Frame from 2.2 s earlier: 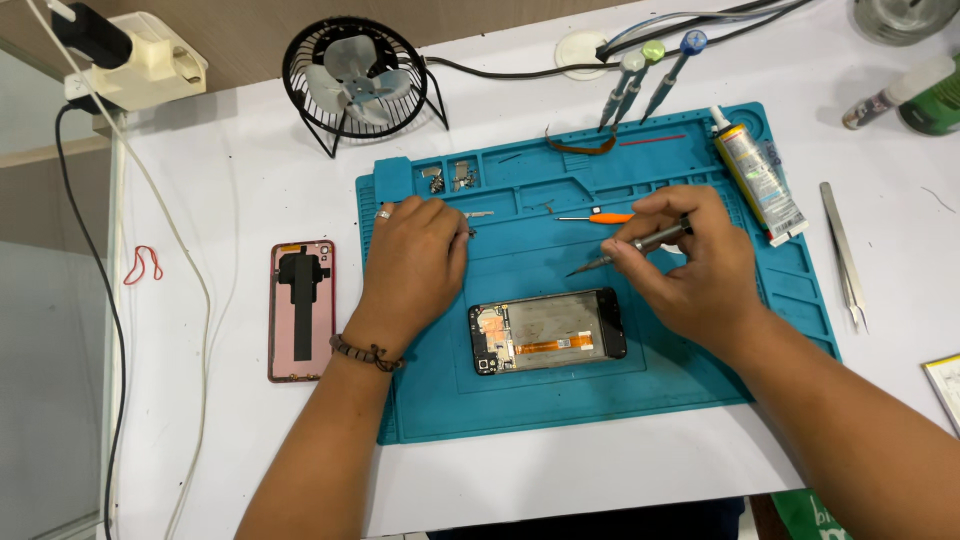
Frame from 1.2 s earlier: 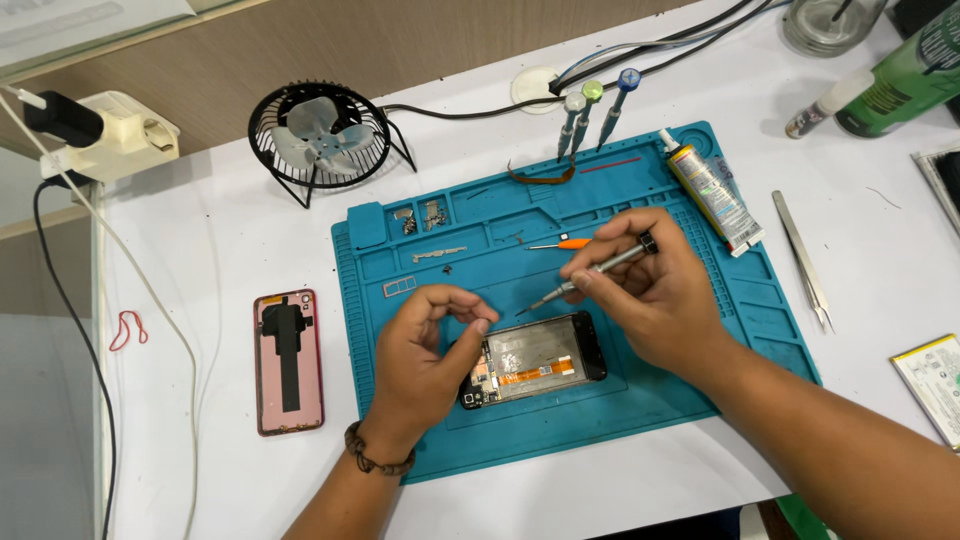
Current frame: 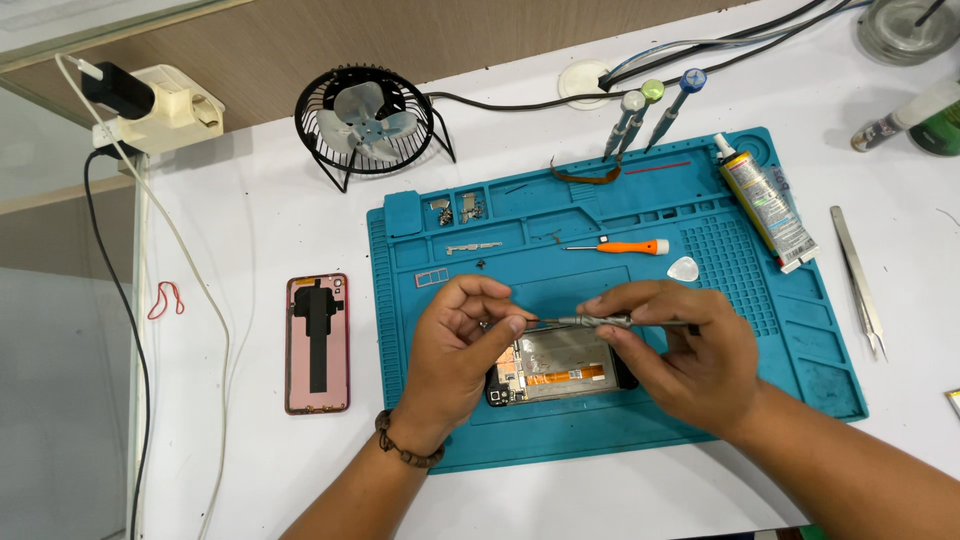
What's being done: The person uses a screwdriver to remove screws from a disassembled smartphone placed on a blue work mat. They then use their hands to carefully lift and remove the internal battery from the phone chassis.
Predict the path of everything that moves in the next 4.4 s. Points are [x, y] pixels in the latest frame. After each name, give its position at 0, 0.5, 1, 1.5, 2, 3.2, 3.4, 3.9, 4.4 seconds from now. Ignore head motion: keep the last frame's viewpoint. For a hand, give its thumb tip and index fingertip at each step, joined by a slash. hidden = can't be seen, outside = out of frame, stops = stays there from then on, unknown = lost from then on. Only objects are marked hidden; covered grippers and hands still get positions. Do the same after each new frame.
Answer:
silver precision screwdriver with black cap: [618, 321] [627, 312] [626, 313] [633, 310] [660, 300] hidden hidden hidden hidden
left hand: [522, 320]/[507, 293] [523, 323]/[507, 300] [524, 325]/[505, 302] [536, 330]/[522, 313] [556, 345]/[552, 328] [600, 395]/[623, 365] [600, 394]/[631, 361] [596, 394]/[621, 362] [597, 396]/[622, 364]
right hand: [603, 331]/[636, 311] [615, 323]/[653, 302] [615, 323]/[652, 299] [616, 318]/[650, 297] [649, 298]/[683, 274] [637, 395]/[664, 394] [642, 412]/[631, 391] [622, 405]/[660, 409] [643, 398]/[656, 406]

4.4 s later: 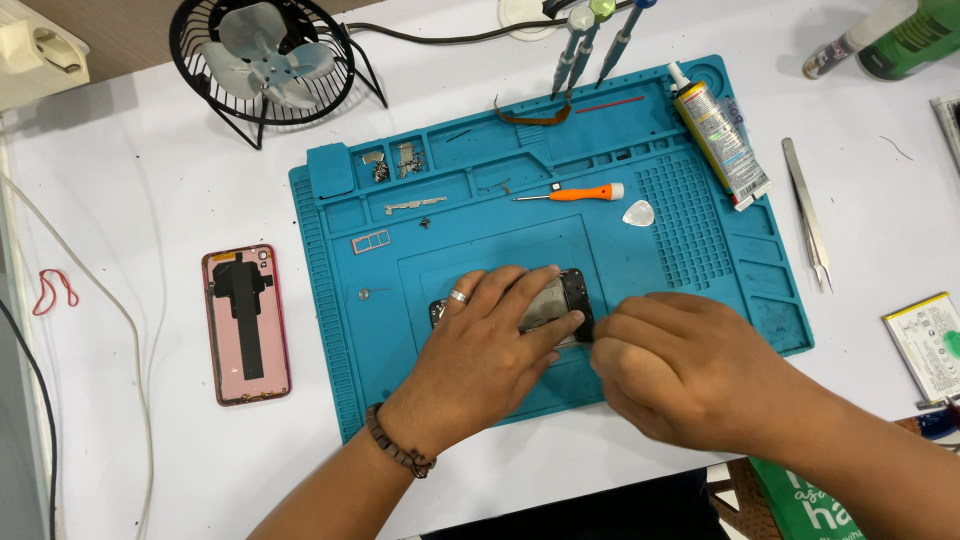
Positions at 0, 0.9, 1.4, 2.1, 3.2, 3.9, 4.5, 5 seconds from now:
silver precision screwdriver with black cap: hidden hidden [639, 322] [648, 219] [594, 261] [594, 259] [594, 258] [644, 247]
left hand: [555, 354]/[579, 318] [526, 319]/[535, 282] [416, 228]/[418, 227] [443, 251]/[440, 259] [482, 288]/[464, 256] [497, 293]/[486, 274] [515, 294]/[505, 275] [566, 367]/[570, 323]
right hand: [601, 353]/[615, 360] [603, 363]/[605, 373] [600, 333]/[618, 328] [621, 222]/[669, 182] [584, 276]/[622, 243] [576, 273]/[615, 247] [571, 275]/[606, 247] [621, 259]/[636, 232]

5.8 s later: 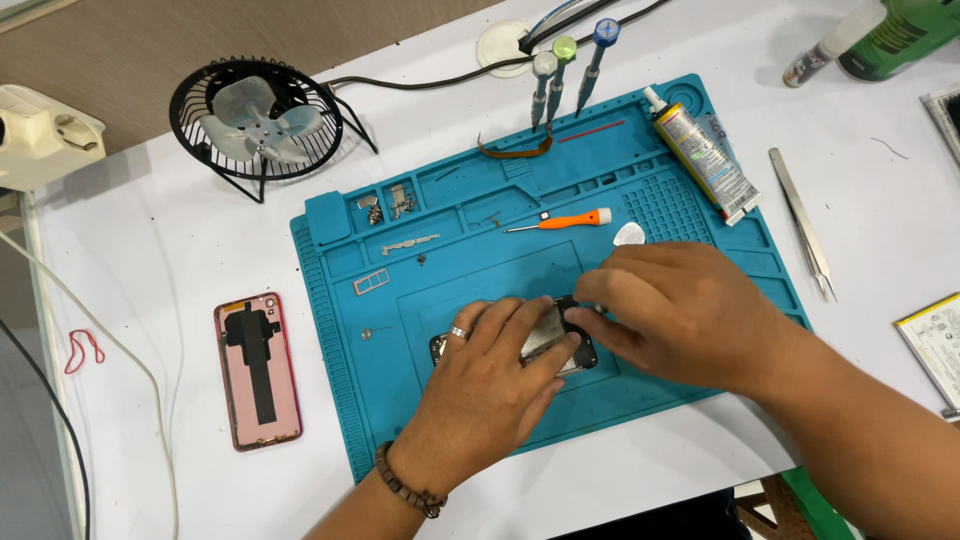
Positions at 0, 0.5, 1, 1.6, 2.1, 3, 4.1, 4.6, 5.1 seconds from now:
silver precision screwdriver with black cap: [588, 306] [590, 308] [592, 311] [588, 313] [581, 309] [620, 276] [563, 322] [584, 301] [583, 302]
left hand: [555, 379]/[569, 342] [555, 381]/[563, 343] [540, 372]/[543, 321] [414, 269]/[405, 272] [410, 264]/[408, 273] [396, 265]/[403, 266] [474, 320]/[449, 298] [455, 327]/[463, 300] [480, 335]/[462, 290]
right hand: [572, 311]/[591, 298] [552, 333]/[575, 300] [563, 313]/[596, 302] [559, 310]/[584, 303] [564, 309]/[574, 301] [588, 282]/[615, 245] [556, 341]/[591, 324] [576, 312]/[618, 291] [575, 315]/[614, 291]

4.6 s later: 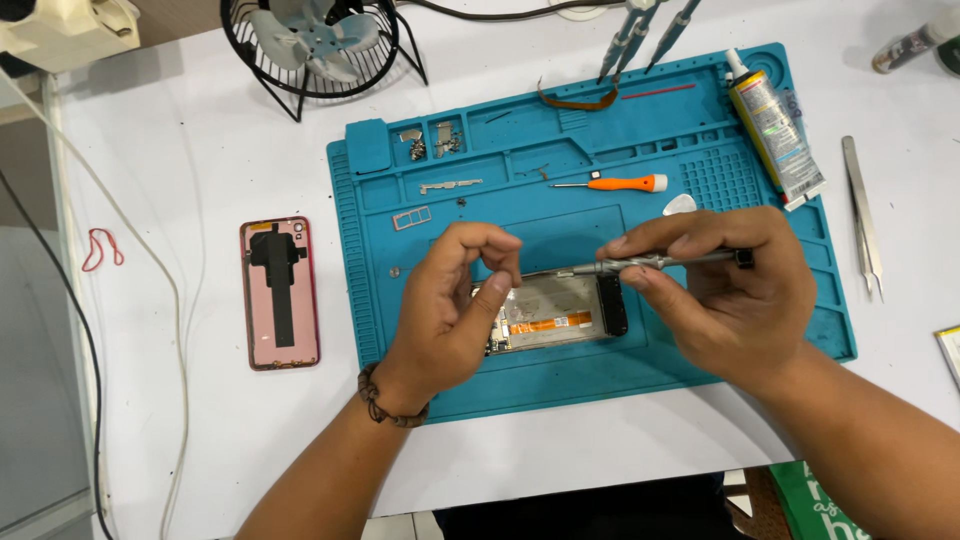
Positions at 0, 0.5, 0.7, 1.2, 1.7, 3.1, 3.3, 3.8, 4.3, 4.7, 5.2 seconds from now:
silver precision screwdriver with black cap: [648, 262] [646, 263] [650, 262] [650, 263] [686, 245] [654, 269] [678, 266] [678, 274] [680, 238] [690, 229] [723, 206]
left hand: [504, 272]/[517, 246] [525, 285]/[515, 236] [528, 282]/[512, 240] [524, 285]/[504, 239] [460, 223]/[469, 198] [550, 314]/[546, 272] [554, 309]/[550, 271] [579, 298]/[576, 295] [513, 258]/[521, 246] [531, 277]/[534, 287] [527, 285]/[518, 292]
right hand: [635, 273]/[689, 255] [633, 276]/[684, 255] [636, 274]/[690, 253] [643, 277]/[697, 253] [653, 244]/[686, 216] [618, 290]/[641, 239] [634, 259]/[662, 239] [636, 275]/[678, 246] [654, 233]/[682, 206] [668, 219]/[695, 197] [712, 192]/[742, 158]

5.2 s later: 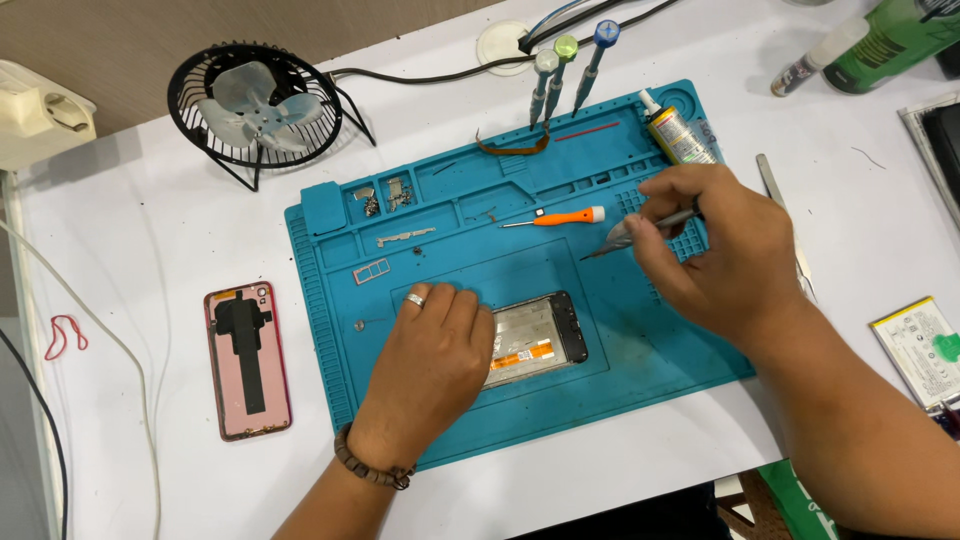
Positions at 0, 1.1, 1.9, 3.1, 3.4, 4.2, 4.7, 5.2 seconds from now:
silver precision screwdriver with black cap: [645, 233] [614, 270] [586, 294] [587, 289] [608, 279] [617, 276] [600, 296] [601, 326]
left hand: [484, 322]/[476, 331] [454, 316]/[467, 326] [460, 305]/[466, 309] [445, 277]/[424, 237] [544, 428]/[534, 312] [560, 378]/[544, 313] [526, 321]/[521, 327] [432, 268]/[430, 267]
right hand: [635, 221]/[653, 190] [584, 259]/[597, 248] [577, 287]/[583, 282] [590, 282]/[578, 269] [567, 279]/[595, 258] [581, 273]/[593, 249] [577, 299]/[602, 260] [580, 326]/[573, 308]

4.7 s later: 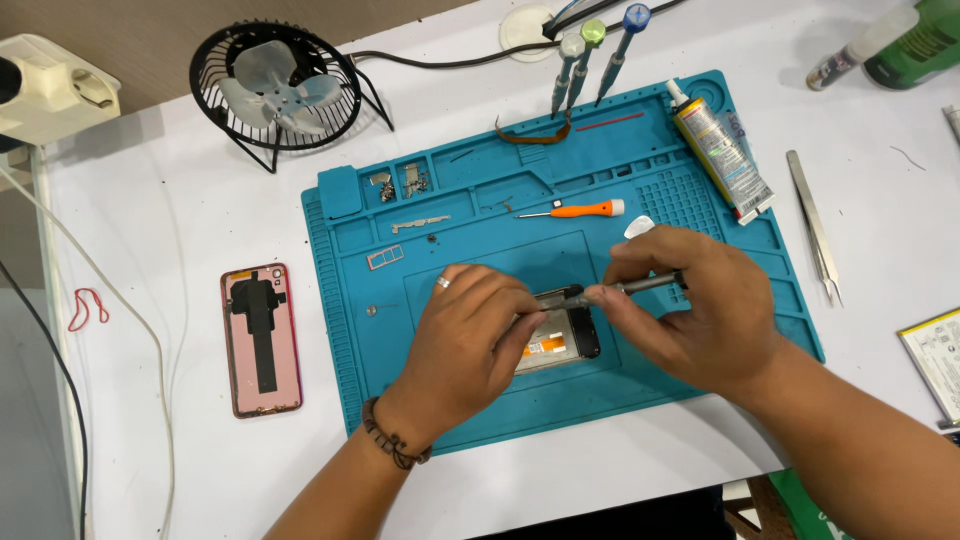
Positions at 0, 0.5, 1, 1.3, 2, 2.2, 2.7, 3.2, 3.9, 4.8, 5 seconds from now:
silver precision screwdriver with black cap: [618, 289] [618, 321] hidden hidden hidden hidden [639, 360] [689, 277] [702, 294] stops
small black phone speaker cover: [583, 327] [583, 327] [583, 327] [583, 327] [583, 327] [583, 327] [583, 327] [583, 327] [573, 324] [595, 300] [646, 246]
left hand: [541, 313]/[535, 319] [448, 257]/[446, 255] [567, 378]/[568, 322] [560, 367]/[572, 319] [566, 374]/[570, 319] [566, 376]/[570, 321] [573, 361]/[565, 359] [429, 255]/[429, 255] [557, 377]/[541, 309] stops
right hand: [594, 293]/[621, 254] [596, 320]/[590, 302] [570, 333]/[593, 328] [598, 374]/[562, 375] [588, 353]/[603, 359] [587, 393]/[589, 344] [601, 361]/[634, 344] [687, 287]/[705, 288] [576, 360]/[571, 284] [607, 299]/[600, 257] [662, 248]/[661, 197]

